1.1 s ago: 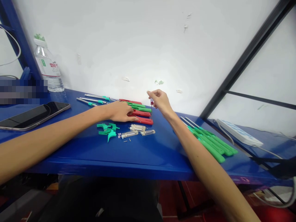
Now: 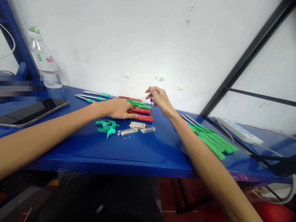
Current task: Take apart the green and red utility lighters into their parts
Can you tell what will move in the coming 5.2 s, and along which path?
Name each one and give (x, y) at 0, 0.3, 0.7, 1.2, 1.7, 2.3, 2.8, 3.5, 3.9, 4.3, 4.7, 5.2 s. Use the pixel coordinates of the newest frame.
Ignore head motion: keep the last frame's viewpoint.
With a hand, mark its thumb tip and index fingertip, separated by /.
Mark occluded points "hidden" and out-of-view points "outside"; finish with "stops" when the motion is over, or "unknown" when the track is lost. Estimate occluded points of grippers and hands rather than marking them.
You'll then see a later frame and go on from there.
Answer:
small screwdriver with clear and red handle: (151, 101) (151, 101) (151, 101) (149, 102) (151, 101) (150, 101) (149, 102) (148, 109) (150, 106) (154, 102) (156, 101) (156, 101)
right hand: (148, 86)/(146, 93) (148, 87)/(146, 94) (147, 86)/(145, 94) (143, 87)/(142, 96) (147, 90)/(143, 94) (147, 88)/(144, 95) (145, 87)/(143, 95) (135, 93)/(138, 102) (144, 92)/(141, 94) (153, 90)/(149, 91) (157, 89)/(151, 92) (157, 88)/(152, 92)

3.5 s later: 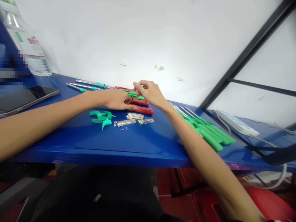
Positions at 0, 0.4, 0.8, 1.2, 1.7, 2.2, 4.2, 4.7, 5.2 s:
small screwdriver with clear and red handle: (146, 100) (149, 97) (153, 92) (155, 91) (155, 91) (153, 91) (149, 96) stops
right hand: (132, 81)/(135, 92) (142, 81)/(138, 84) (152, 79)/(148, 80) (156, 78)/(149, 81) (156, 77)/(150, 81) (152, 78)/(147, 81) (143, 80)/(139, 85) stops

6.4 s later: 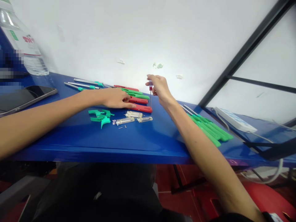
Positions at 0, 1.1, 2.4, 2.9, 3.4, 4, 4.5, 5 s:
small screwdriver with clear and red handle: (151, 89) (149, 91) (147, 87) (146, 88) (143, 91) (142, 91) (141, 93) (141, 94)
right hand: (147, 75)/(147, 80) (144, 75)/(145, 83) (149, 70)/(145, 78) (145, 68)/(142, 79) (137, 66)/(139, 83) (139, 67)/(138, 83) (135, 71)/(137, 86) (134, 72)/(137, 88)

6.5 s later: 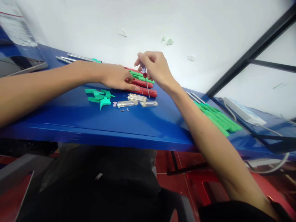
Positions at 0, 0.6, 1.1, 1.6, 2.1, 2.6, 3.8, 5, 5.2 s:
small screwdriver with clear and red handle: (145, 75) (145, 76) (144, 83) (144, 83) (144, 83) (144, 84) (144, 85) (146, 72) (146, 71)
right hand: (137, 53)/(137, 68) (137, 53)/(137, 69) (129, 71)/(134, 78) (130, 69)/(136, 78) (131, 69)/(135, 78) (131, 71)/(134, 78) (128, 72)/(134, 76) (142, 49)/(141, 59) (142, 46)/(142, 58)

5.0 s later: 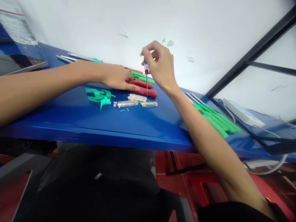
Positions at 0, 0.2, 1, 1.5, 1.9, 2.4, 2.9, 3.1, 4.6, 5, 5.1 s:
small screwdriver with clear and red handle: (147, 72) (146, 72) (152, 66) (149, 67) (147, 73) (147, 74) (148, 70) (148, 69) hidden hidden hidden
left hand: (145, 92)/(126, 92) (144, 92)/(126, 92) (141, 91)/(126, 92) (143, 92)/(131, 94) (144, 92)/(126, 92) (145, 91)/(128, 92) (144, 92)/(124, 92) (144, 92)/(127, 92) (143, 91)/(139, 87) unknown
right hand: (143, 49)/(142, 59) (143, 47)/(143, 58) (151, 37)/(148, 52) (150, 38)/(148, 53) (141, 52)/(140, 62) (141, 53)/(140, 63) (146, 45)/(145, 57) (146, 42)/(145, 56) (130, 67)/(133, 72) (129, 69)/(132, 73) (128, 70)/(132, 74)

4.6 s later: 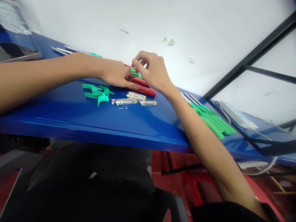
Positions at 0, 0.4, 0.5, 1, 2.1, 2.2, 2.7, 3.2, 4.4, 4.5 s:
small screwdriver with clear and red handle: hidden hidden hidden hidden hidden hidden (138, 83) (138, 83) (158, 60) (158, 60)
right hand: (130, 64)/(133, 69) (129, 66)/(132, 71) (128, 66)/(131, 71) (130, 68)/(133, 73) (132, 69)/(132, 73) (132, 69)/(132, 73) (133, 71)/(132, 75) (137, 81)/(132, 83) (157, 40)/(156, 47) (157, 42)/(155, 49)

